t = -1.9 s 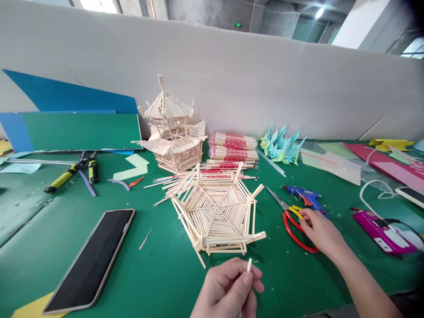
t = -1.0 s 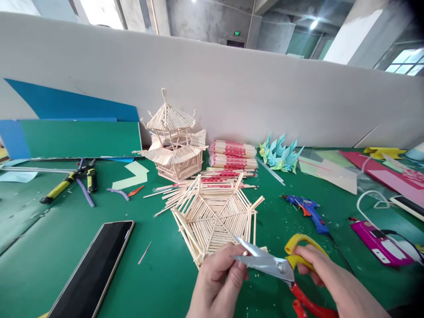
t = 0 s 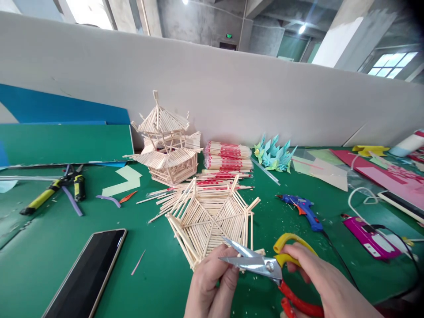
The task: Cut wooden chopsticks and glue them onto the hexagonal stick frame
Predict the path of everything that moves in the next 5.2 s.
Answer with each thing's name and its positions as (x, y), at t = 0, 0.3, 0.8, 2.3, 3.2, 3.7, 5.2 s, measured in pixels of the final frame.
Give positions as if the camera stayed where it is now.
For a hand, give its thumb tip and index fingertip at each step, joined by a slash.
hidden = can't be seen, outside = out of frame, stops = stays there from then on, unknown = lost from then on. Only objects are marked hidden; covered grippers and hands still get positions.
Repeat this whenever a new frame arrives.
red and yellow handled scissors: (276, 269) (276, 271) (277, 276) (275, 280) (278, 278) (278, 277) (284, 281)
wooden chopstick piece: (238, 257) (238, 257) (238, 259) (239, 264) (237, 268) (238, 265) (244, 272)
left hand: (236, 266)/(247, 273) (239, 264)/(249, 272) (239, 266)/(248, 278) (238, 271)/(253, 274) (238, 274)/(245, 282) (236, 271)/(243, 286) (239, 283)/(249, 284)
right hand: (295, 294)/(282, 251) (292, 295)/(282, 256) (293, 302)/(279, 261) (287, 303)/(278, 274) (287, 296)/(288, 278) (288, 298)/(283, 276) (294, 305)/(289, 275)

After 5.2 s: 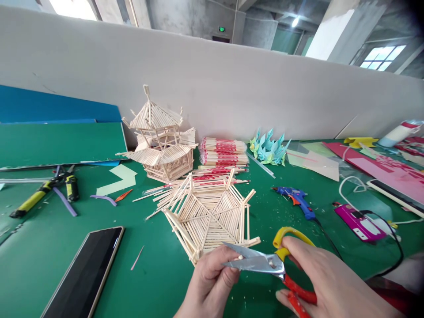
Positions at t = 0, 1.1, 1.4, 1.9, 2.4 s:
red and yellow handled scissors: (278, 266) (279, 267) (280, 267) (282, 247) (278, 256)
wooden chopstick piece: (240, 259) (241, 260) (241, 259) (235, 247) (238, 246)
left hand: (235, 269)/(245, 269) (235, 269)/(245, 267) (241, 267)/(253, 272) (237, 249)/(247, 253) (236, 253)/(243, 252)
right hand: (288, 286)/(283, 260) (287, 282)/(282, 261) (287, 281)/(283, 262) (280, 266)/(285, 254) (284, 272)/(283, 249)

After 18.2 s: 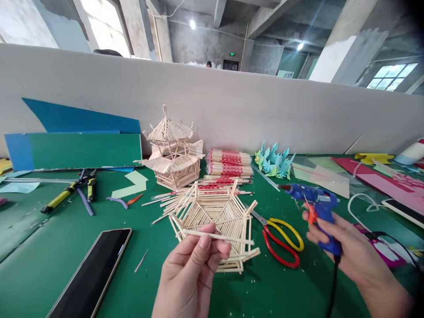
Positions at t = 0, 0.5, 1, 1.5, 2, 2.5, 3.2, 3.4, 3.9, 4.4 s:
wooden chopstick piece: (219, 237) (254, 297) (243, 278) (221, 283) (222, 256) (221, 257) (220, 255) (216, 256) (223, 253) (234, 254)
blue hot glue gun: (317, 203) (299, 208) stops
left hand: (218, 237)/(217, 230) (248, 291)/(253, 287) (238, 272)/(245, 288) (228, 281)/(230, 310) (201, 294)/(193, 276) (205, 266)/(197, 246) (204, 263)/(201, 247) (207, 262)/(204, 246) (212, 253)/(219, 260) (211, 250)/(220, 257)
right hand: (315, 219)/(307, 218) (299, 216)/(303, 222) unknown

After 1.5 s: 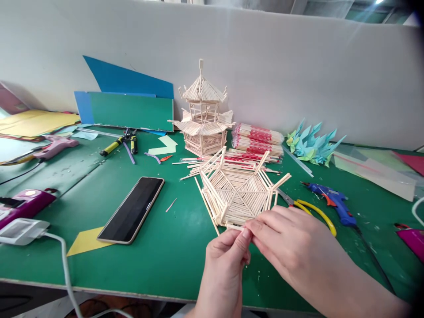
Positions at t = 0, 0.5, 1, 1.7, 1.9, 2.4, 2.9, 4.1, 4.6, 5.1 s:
wooden chopstick piece: (245, 230) (246, 209) (245, 210) (244, 209) (241, 208) (248, 207) (258, 212) (257, 210) (279, 213) (285, 213)
left hand: (253, 228)/(252, 252) (223, 233)/(217, 217) (228, 215)/(223, 195) (227, 212)/(227, 197) (231, 211)/(231, 195) (237, 204)/(243, 212) (236, 202)/(245, 210) (231, 204)/(240, 207) (264, 214)/(271, 209) (278, 212)/(280, 218)
right hand: (258, 230)/(256, 242) (260, 212)/(255, 218) (256, 214)/(251, 219) (255, 212)/(253, 222) (254, 212)/(258, 224) (257, 212)/(251, 210) (277, 224)/(278, 209) (274, 220)/(275, 216) (274, 218)/(273, 215) (277, 217)/(274, 216)

